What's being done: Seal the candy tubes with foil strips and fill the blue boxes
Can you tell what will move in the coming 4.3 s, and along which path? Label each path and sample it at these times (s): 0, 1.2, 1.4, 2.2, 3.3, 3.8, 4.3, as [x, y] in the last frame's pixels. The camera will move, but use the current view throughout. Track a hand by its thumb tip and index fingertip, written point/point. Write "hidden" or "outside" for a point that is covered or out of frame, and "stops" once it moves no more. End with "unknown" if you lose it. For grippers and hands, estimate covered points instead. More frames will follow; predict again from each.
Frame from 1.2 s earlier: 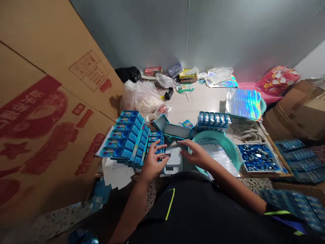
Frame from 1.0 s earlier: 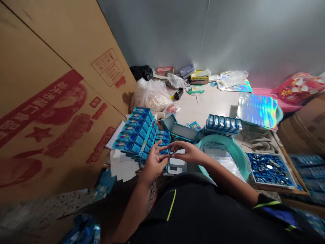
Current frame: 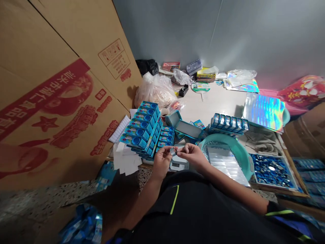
holographic foil sticker sheet: [227, 165] [227, 165] [227, 165] [227, 165] hidden hidden [204, 162]
left hand: [176, 150]/[175, 149] [172, 148]/[172, 150] [170, 147]/[170, 149] [163, 147]/[165, 141] [191, 174]/[188, 173] unknown
right hand: [177, 153]/[187, 154] [176, 147]/[179, 148] [175, 148]/[177, 149] [170, 152]/[174, 153] unknown

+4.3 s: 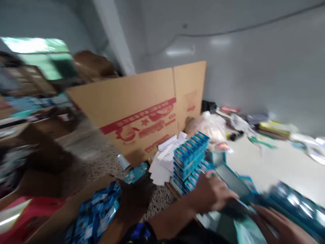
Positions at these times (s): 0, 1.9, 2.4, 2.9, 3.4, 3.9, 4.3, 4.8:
holographic foil sticker sheet: [246, 220] hidden hidden [246, 209] outside outside stops
small foil strip: hidden hidden hidden hidden [213, 177] [207, 183] [207, 177] [212, 176]

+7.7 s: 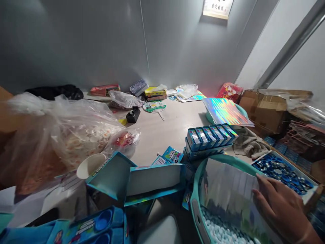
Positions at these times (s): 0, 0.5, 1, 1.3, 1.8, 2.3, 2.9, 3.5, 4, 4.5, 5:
holographic foil sticker sheet: [235, 200] [241, 195] hidden hidden hidden hidden hidden hidden outside outside outside
right hand: [257, 190]/[256, 177] [265, 191]/[267, 182] unknown

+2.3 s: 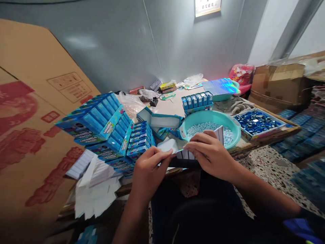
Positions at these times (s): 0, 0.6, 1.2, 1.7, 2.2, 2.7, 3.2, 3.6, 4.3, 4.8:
holographic foil sticker sheet: [189, 155] [181, 159] [183, 145] [198, 136] stops
small foil strip: [178, 151] [170, 153] [165, 167] [138, 175] [137, 165] [155, 143] [156, 166] [153, 152] [153, 142] [144, 127]
left hand: [172, 156]/[174, 153] [160, 160]/[165, 159] [157, 181]/[156, 183] [133, 174]/[129, 170] [129, 169]/[119, 162] [135, 145]/[122, 139] [161, 154]/[165, 155] [152, 143]/[151, 146] [150, 136]/[150, 140] [143, 125]/[140, 123]
right hand: [193, 148]/[185, 153] [182, 150]/[173, 153] [199, 131]/[197, 128] [198, 114]/[198, 113] [147, 170]/[145, 151] [164, 143]/[160, 133] [163, 157]/[149, 147] [159, 148]/[155, 135] [156, 149]/[150, 142] [143, 129]/[145, 133]

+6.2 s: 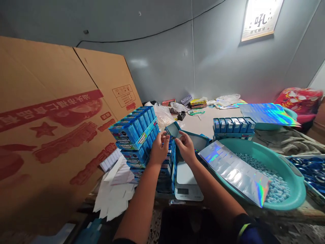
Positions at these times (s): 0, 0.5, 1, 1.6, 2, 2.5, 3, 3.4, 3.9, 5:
holographic foil sticker sheet: [235, 171] [235, 171] [235, 171] [235, 171] [235, 171] [237, 169] [227, 170] [223, 169] [226, 178] [232, 180]
small foil strip: [172, 138] [168, 137] [171, 143] [171, 146] hidden hidden hidden hidden hidden hidden
left hand: [168, 136]/[167, 133] [164, 139]/[166, 135] [165, 144]/[166, 136] [164, 145]/[168, 137] [164, 147]/[170, 146] [220, 148]/[229, 143] [216, 143]/[216, 142] [216, 145]/[218, 143] [206, 143]/[208, 136] [213, 151]/[214, 149]
right hand: [176, 139]/[178, 133] [171, 142]/[170, 137] [174, 146]/[174, 140] [173, 146]/[175, 140] [180, 160]/[181, 153] [240, 158]/[238, 151] [233, 166]/[235, 152] [229, 161]/[228, 149] [213, 148]/[216, 154] [215, 150]/[216, 157]

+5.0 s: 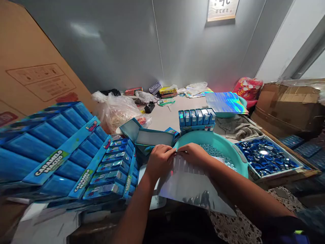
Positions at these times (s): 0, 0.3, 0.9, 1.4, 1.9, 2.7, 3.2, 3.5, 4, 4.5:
left hand: [175, 155]/[177, 152] [175, 155]/[176, 153] [173, 156]/[179, 153] [173, 158]/[178, 153] [173, 155]/[176, 149] [173, 157]/[177, 151] [174, 158]/[177, 154] [174, 158]/[178, 153] [172, 159]/[177, 154] [175, 162]/[177, 159]

